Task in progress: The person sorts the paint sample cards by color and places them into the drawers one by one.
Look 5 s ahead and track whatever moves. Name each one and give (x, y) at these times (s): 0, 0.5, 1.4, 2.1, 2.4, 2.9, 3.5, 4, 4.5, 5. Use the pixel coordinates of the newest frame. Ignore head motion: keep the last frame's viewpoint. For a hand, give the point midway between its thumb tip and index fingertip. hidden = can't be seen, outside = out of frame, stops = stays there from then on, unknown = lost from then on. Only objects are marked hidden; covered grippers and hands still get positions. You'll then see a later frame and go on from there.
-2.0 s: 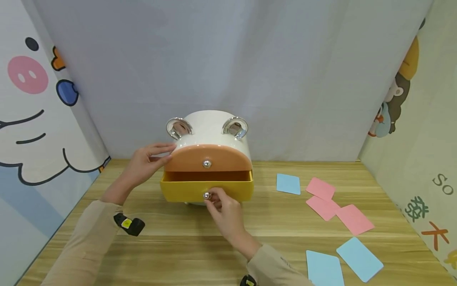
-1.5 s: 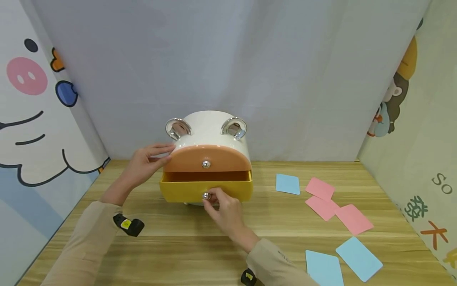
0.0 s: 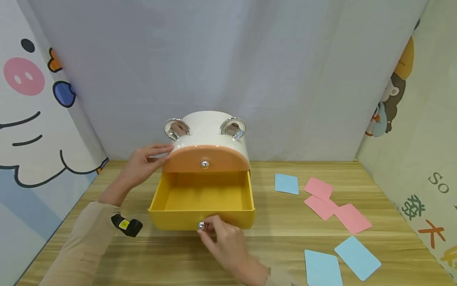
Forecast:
blue paint sample card: (323, 269) (323, 269) (323, 269) (323, 269) (323, 269) (320, 266) (320, 272) (311, 235) (275, 181) (236, 181)
right hand: (200, 221) (201, 222) (270, 217) (312, 254) (310, 262) (308, 263) (311, 252) (302, 214) (273, 166) (238, 165)

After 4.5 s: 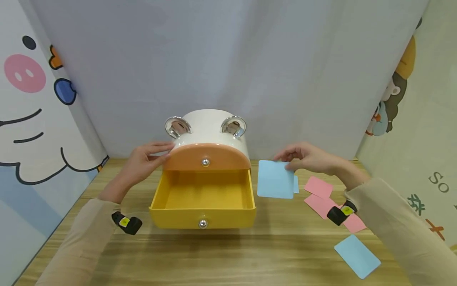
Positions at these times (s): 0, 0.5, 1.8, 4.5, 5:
blue paint sample card: (276, 180) (236, 180) (199, 200) (196, 203) (196, 203)
right hand: (274, 165) (239, 164) (201, 188) (345, 250) unknown

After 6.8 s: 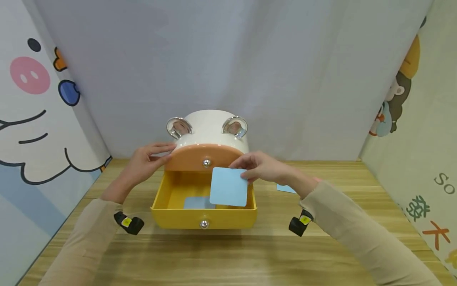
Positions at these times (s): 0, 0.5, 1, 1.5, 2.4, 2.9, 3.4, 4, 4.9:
blue paint sample card: (229, 187) (219, 196) (219, 198) (223, 202) stops
blue paint sample card: (286, 188) (286, 188) (286, 188) (286, 188) (286, 188) (288, 183) (287, 186) (283, 183) (280, 177)
right hand: (233, 171) (223, 183) (221, 184) (231, 177) (287, 177) (283, 180) (282, 183) (283, 175) (281, 167)

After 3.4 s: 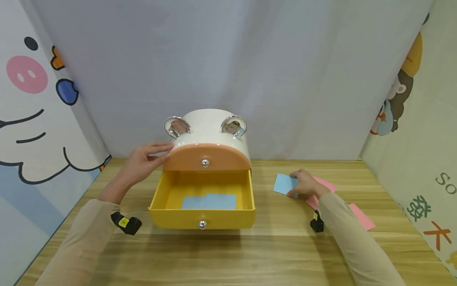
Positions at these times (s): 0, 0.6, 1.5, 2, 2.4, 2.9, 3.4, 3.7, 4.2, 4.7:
blue paint sample card: (286, 186) (282, 184) (276, 177) (246, 179) (224, 189) (214, 194) (214, 197) (218, 198) stops
right hand: (282, 182) (283, 175) (280, 167) (253, 167) (232, 175) (220, 182) (220, 186) (225, 180) (228, 183) (213, 226)

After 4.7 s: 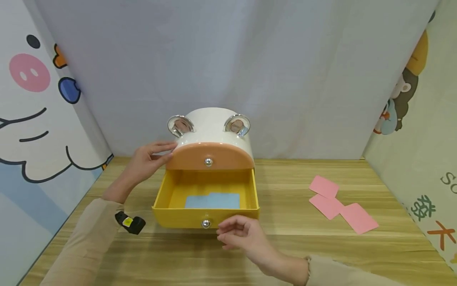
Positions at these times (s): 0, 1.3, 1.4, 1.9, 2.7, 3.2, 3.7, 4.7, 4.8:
yellow drawer: (206, 200) (206, 196) (206, 194) (208, 189) (209, 181) stops
right hand: (217, 226) (207, 210) (207, 207) (207, 197) (209, 182) (210, 184) (214, 197) stops

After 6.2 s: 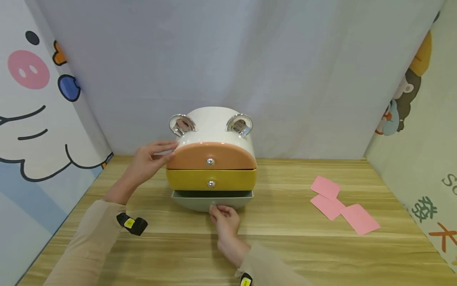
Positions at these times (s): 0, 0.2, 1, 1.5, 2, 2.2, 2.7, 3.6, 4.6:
gray-green drawer: (212, 201) (212, 204) (213, 211) (212, 215) stops
right hand: (211, 203) (211, 208) (212, 222) (210, 230) (210, 235) (210, 235) (232, 241) (336, 198) (347, 213)

